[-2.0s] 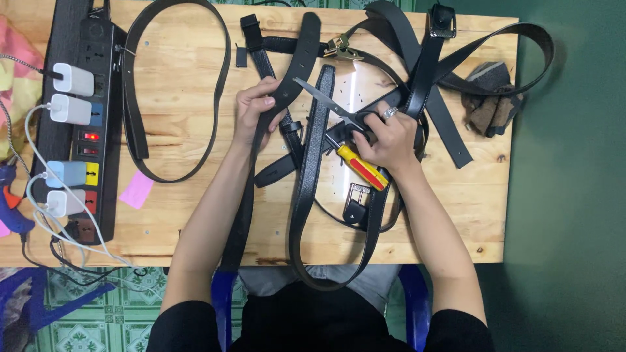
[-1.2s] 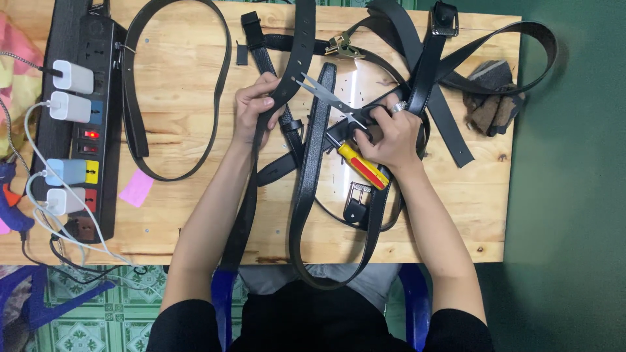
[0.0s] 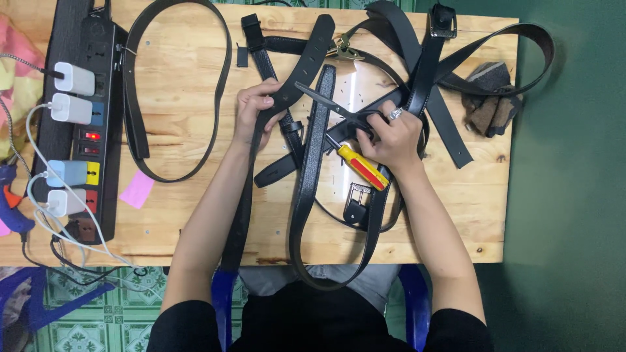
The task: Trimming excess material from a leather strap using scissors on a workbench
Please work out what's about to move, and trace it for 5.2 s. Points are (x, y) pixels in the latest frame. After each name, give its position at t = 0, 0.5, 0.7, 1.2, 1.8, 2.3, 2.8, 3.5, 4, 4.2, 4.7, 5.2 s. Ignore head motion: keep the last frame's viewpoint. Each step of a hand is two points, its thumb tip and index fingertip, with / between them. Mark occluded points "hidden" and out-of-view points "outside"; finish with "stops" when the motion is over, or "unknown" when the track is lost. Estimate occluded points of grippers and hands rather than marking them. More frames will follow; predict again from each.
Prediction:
black-handled scissors: (343, 112) (344, 113) (344, 113) (343, 112) (344, 111) (344, 114) (344, 114) (347, 114) (350, 109) (350, 110) (359, 112) (346, 120)
black leather strap with punched holes: (263, 117) (264, 118) (264, 117) (262, 117) (263, 118) (264, 118) (268, 119) (274, 123) (280, 125) (280, 126) (262, 120) (260, 118)
left hand: (272, 101)/(286, 84) (274, 101)/(284, 83) (274, 101)/(284, 83) (271, 101)/(285, 83) (271, 102)/(285, 85) (273, 104)/(287, 87) (274, 103)/(288, 88) (279, 109)/(293, 93) (287, 111)/(296, 97) (288, 109)/(296, 97) (266, 101)/(279, 80) (266, 104)/(284, 83)

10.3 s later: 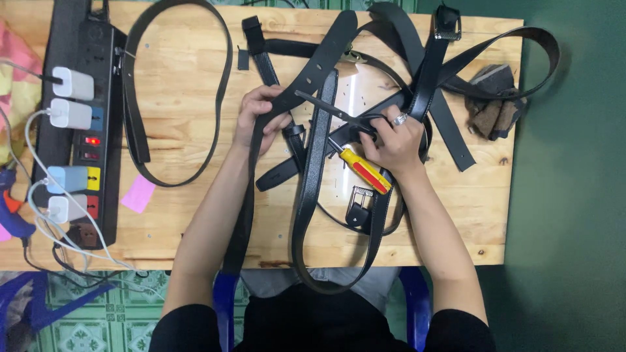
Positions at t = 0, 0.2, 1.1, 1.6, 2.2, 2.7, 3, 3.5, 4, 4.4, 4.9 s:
black-handled scissors: (347, 118) (347, 118) (348, 119) (347, 122) (345, 123) (347, 122) (346, 122) (345, 124) (348, 123) (353, 115) (359, 108)
black leather strap with punched holes: (262, 120) (262, 121) (268, 120) (274, 123) (271, 124) (272, 124) (275, 124) (278, 125) (280, 125) (277, 123) (284, 128)
left hand: (271, 107)/(283, 93) (272, 108)/(284, 95) (271, 102)/(287, 88) (280, 107)/(287, 98) (282, 106)/(278, 108) (282, 103)/(276, 109) (287, 106)/(280, 105) (286, 112)/(283, 103) (287, 113)/(284, 104) (285, 102)/(291, 81) (295, 104)/(297, 96)

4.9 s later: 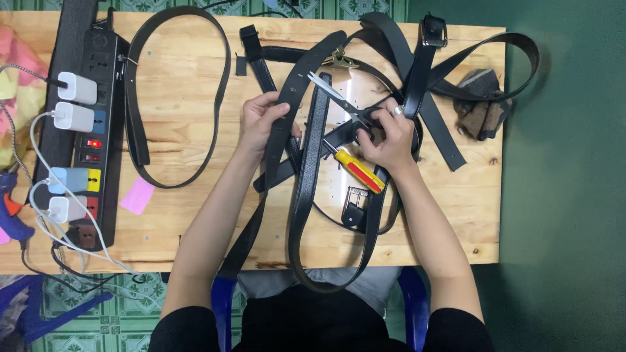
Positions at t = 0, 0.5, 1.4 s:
black-handled scissors: (351, 110) (347, 111) (340, 125)
left hand: (290, 106)/(292, 99) (289, 107)/(298, 99) (273, 106)/(289, 90)

